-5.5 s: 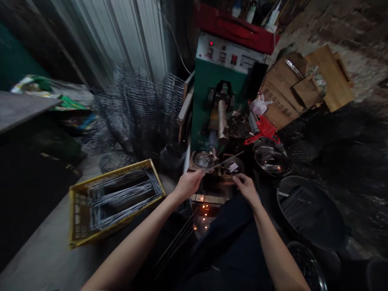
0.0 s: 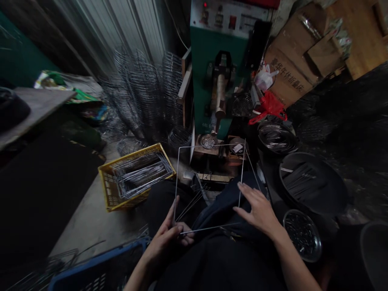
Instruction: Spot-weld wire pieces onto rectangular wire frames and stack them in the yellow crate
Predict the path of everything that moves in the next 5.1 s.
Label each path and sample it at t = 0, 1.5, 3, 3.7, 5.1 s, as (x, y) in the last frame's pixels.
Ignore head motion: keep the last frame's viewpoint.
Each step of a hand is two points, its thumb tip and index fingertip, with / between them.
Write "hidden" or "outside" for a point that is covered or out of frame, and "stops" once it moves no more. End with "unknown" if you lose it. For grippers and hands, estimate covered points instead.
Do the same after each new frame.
rectangular wire frame: (217, 186) (219, 178) (218, 165) (209, 117) (214, 195)
straight wire rod: (242, 173) (220, 175) (219, 165) (209, 116) (218, 194)
left hand: (184, 224)/(176, 201) (185, 216)/(176, 194) (188, 201)/(180, 179) (187, 138)/(181, 126) (158, 152)/(174, 154)
right hand: (235, 208)/(234, 185) (227, 220)/(219, 191) (225, 201)/(220, 180) (220, 137)/(222, 131) (262, 207)/(261, 208)

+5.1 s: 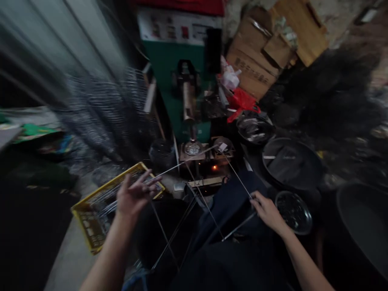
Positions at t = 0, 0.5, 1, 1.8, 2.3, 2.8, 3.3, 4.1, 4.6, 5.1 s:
rectangular wire frame: (200, 202) (199, 182) (197, 166) (197, 165) (191, 159) (188, 150) (186, 148) (190, 143) (189, 144) (188, 149)
right hand: (249, 200)/(248, 201) (289, 195)/(287, 194) (291, 205)/(290, 203) (225, 163)/(227, 167) (196, 151)/(198, 155) (192, 146)/(195, 150) (190, 143)/(193, 147) (195, 140)/(198, 144) (194, 137)/(198, 143) (205, 178)/(211, 183)

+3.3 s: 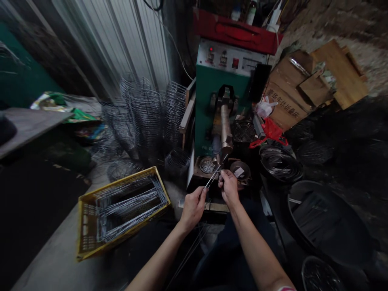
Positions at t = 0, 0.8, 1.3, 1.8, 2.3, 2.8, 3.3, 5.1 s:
rectangular wire frame: (215, 175) (220, 170) (218, 170) (218, 176) (76, 218) hidden hidden hidden
left hand: (206, 189)/(210, 191) (208, 182)/(210, 187) (206, 174)/(204, 182) (203, 186)/(201, 190) (67, 224)/(83, 222) (119, 236)/(117, 242) outside unknown
right hand: (221, 170)/(222, 175) (225, 167)/(227, 172) (225, 164)/(227, 171) (228, 217)/(232, 223) (216, 247)/(216, 247) (216, 246)/(215, 245) (249, 225)/(246, 221) (317, 221)/(318, 218)

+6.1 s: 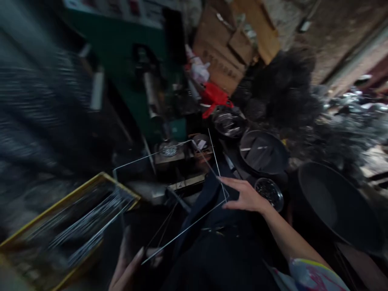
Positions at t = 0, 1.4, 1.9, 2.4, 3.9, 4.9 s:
rectangular wire frame: (169, 194) (177, 189) (180, 183) (180, 182) (144, 122) (180, 207)
straight wire rod: (217, 163) (176, 186) (179, 179) hidden (140, 116) (180, 206)
left hand: (146, 247)/(137, 234) (142, 247)/(131, 230) (146, 241)/(135, 224) (148, 238)/(136, 222) (126, 151)/(113, 143) (88, 203)/(118, 191)
right hand: (224, 208)/(218, 178) (194, 229)/(179, 202) (200, 220)/(181, 198) unknown

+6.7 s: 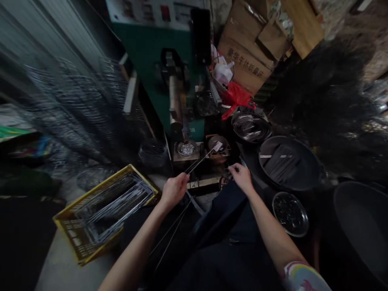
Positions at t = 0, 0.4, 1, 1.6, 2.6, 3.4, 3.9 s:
rectangular wire frame: (199, 166) (185, 164) (177, 153) (175, 154) (179, 146) (167, 171) (8, 216)
left hand: (188, 176)/(185, 184) (174, 178)/(176, 186) (165, 171)/(170, 178) (164, 166)/(170, 172) (169, 157)/(173, 165) (154, 188)/(152, 195) (3, 239)/(27, 236)
right hand: (229, 167)/(229, 170) (192, 158)/(195, 163) (182, 150)/(185, 156) (180, 146)/(185, 151) (184, 140)/(190, 146) (188, 202)/(191, 204) (213, 194)/(214, 193)

